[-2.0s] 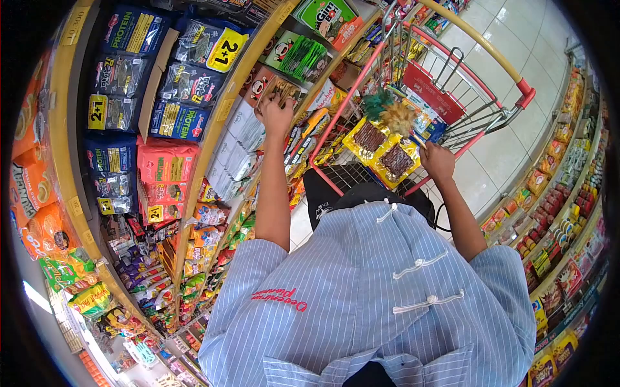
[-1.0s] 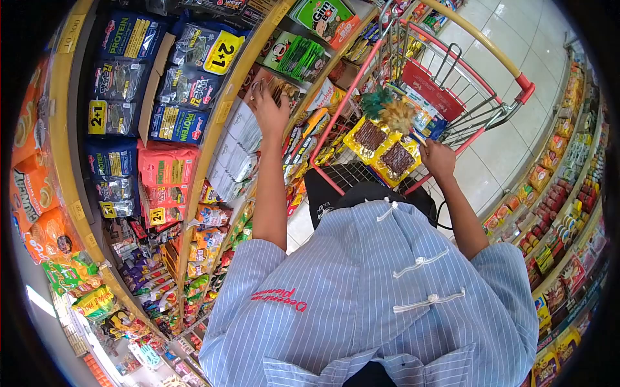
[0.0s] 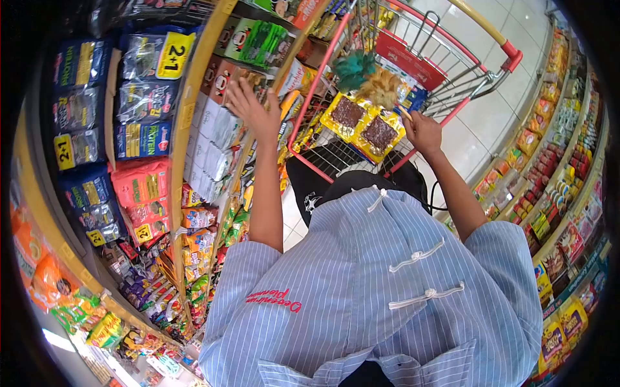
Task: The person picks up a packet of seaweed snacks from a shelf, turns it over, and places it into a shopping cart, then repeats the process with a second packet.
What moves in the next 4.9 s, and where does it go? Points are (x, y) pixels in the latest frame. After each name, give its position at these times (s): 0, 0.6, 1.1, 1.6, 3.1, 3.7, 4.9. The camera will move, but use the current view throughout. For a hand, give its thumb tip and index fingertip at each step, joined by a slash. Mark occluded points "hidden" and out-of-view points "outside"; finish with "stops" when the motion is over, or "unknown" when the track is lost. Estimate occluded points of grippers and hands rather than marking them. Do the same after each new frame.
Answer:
green and tan feather duster: (376, 86) (416, 81) (399, 74) (392, 74) (285, 155) (295, 95) (299, 162)
brown Jumbo seaweed packet: hidden (368, 76) (355, 95) (359, 145) (259, 174) (272, 183) (287, 184)
left hand: (274, 90)/(244, 78) (369, 84)/(363, 93) (355, 106)/(355, 106) (355, 145)/(357, 141) (239, 206)/(247, 168) (243, 201)/(259, 164) (247, 209)/(270, 173)
right hand: (405, 118)/(414, 122) (413, 114)/(416, 114) (409, 111)/(417, 117) (411, 110)/(422, 116) (333, 163)/(336, 157) (341, 133)/(340, 141) (346, 172)/(360, 168)

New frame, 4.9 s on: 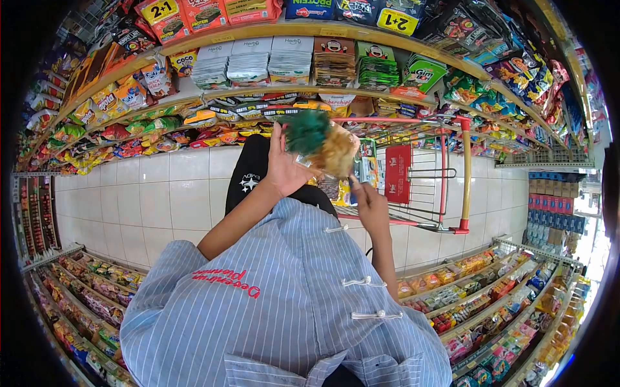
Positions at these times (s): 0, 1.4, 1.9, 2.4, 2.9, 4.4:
green and tan feather duster: (327, 147) (393, 120) (403, 152) (389, 163) stops
brown Jumbo seaweed packet: (327, 150) (349, 175) (339, 108) (337, 55) (344, 56) (348, 54)
left hand: (273, 124)/(322, 129) (340, 165)/(336, 154) (334, 105)/(331, 100) (334, 54)/(332, 47) (338, 55)/(334, 46) (359, 80)/(356, 54)
right hand: (353, 187)/(356, 195) (361, 179)/(375, 181) (385, 193)/(390, 197) (385, 200)/(385, 206) stops

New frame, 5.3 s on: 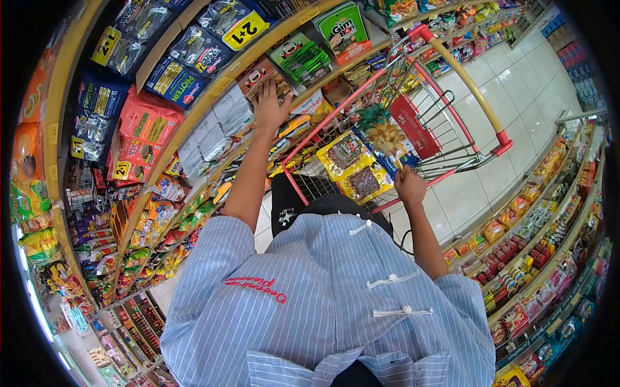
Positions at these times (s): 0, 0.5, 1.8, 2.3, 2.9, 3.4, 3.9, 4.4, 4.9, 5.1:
green and tan feather duster: (384, 133) (383, 132) (387, 142) (386, 141) (383, 138) (383, 135) (381, 117) (270, 176) (279, 175) (311, 106)
brown Jumbo seaweed packet: (346, 151) (346, 151) (346, 146) (339, 159) (331, 172) (303, 152) (264, 175) (254, 172) (257, 169) (260, 178)
left hand: (290, 94)/(271, 78) (289, 92)/(267, 77) (347, 155)/(332, 155) (337, 164)/(321, 167) (332, 170)/(332, 172) (283, 148)/(295, 141) (244, 171)/(246, 151) (224, 197)/(245, 165) (221, 198)/(245, 160) (225, 193)/(258, 157)
right hand: (399, 171)/(405, 174) (400, 173)/(405, 174) (397, 172)/(404, 179) (397, 171)/(405, 180) (399, 172)/(406, 178) (401, 173)/(409, 178) (396, 153)/(395, 168) (315, 196)/(325, 198) (327, 191)/(338, 189) (348, 156)/(353, 164)

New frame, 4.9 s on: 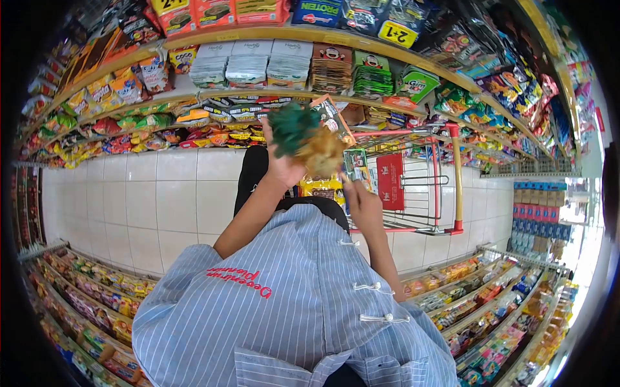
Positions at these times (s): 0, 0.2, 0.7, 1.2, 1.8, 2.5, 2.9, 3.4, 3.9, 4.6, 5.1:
green and tan feather duster: (312, 145) (386, 121) (366, 131) (391, 123) (317, 154) (294, 156) (360, 109) (410, 127) (426, 146) (369, 170) (367, 170)
brown Jumbo seaweed packet: (324, 128) (317, 136) (334, 153) (354, 168) (313, 143) (313, 149) (329, 157) (345, 182) (349, 173) (340, 59) (338, 56)
left hand: (257, 121)/(305, 109) (267, 120)/(318, 117) (307, 131)/(340, 134) (327, 148)/(322, 126) (296, 138)/(325, 141) (295, 140)/(323, 135) (324, 150)/(338, 151) (341, 161)/(343, 154) (341, 169)/(343, 164) (335, 60)/(331, 50) (329, 54)/(327, 44)
right hand: (350, 186)/(353, 191) (385, 173)/(377, 180) (360, 181)/(351, 192) (366, 177)/(365, 179) (347, 197)/(348, 203) (341, 189)/(343, 193) (324, 186)/(345, 161) (362, 176)/(376, 181) (375, 179)/(385, 186) (362, 206)/(364, 211) (363, 205)/(364, 209)

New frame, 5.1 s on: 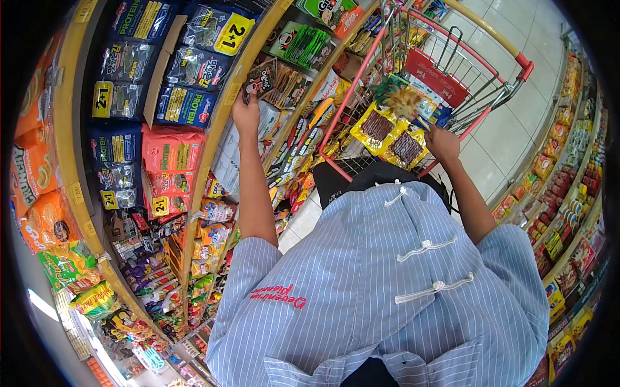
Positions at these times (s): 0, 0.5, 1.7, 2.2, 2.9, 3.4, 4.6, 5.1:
brown Jumbo seaweed packet: (260, 80) (258, 79) (269, 79) (270, 76) (268, 73) stops
left hand: (253, 91)/(244, 87) (250, 90)/(239, 86) (263, 82)/(256, 75) (268, 77)/(264, 77) (277, 80)/(272, 80) (274, 84)/(271, 81) (279, 76)/(278, 76) (279, 76)/(278, 75)

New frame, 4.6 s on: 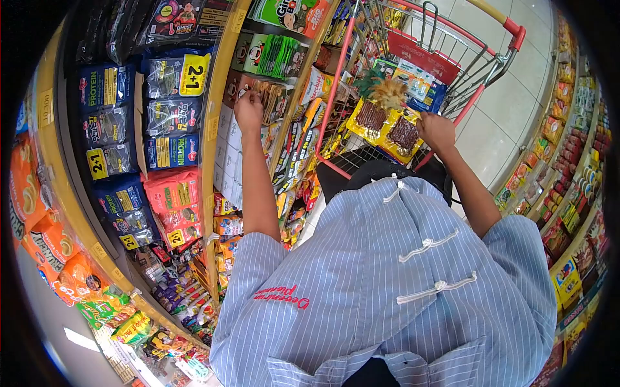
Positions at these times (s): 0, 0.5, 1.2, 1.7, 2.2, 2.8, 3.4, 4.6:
green and tan feather duster: (386, 92) (385, 92) (385, 93) (385, 93) (385, 92) (385, 93) (388, 95) (380, 115)
left hand: (257, 94)/(256, 94) (256, 94)/(256, 93) (266, 91)/(262, 95) (265, 90)/(261, 93) (258, 96)/(260, 91) (250, 97)/(247, 90) (273, 96)/(258, 91) (340, 173)/(329, 157)
right hand: (421, 121)/(427, 122) (420, 122)/(427, 122) (420, 123)/(427, 122) (421, 122)/(427, 122) (420, 123)/(427, 122) (420, 123)/(427, 123) (421, 122)/(428, 124) (414, 131)/(423, 134)

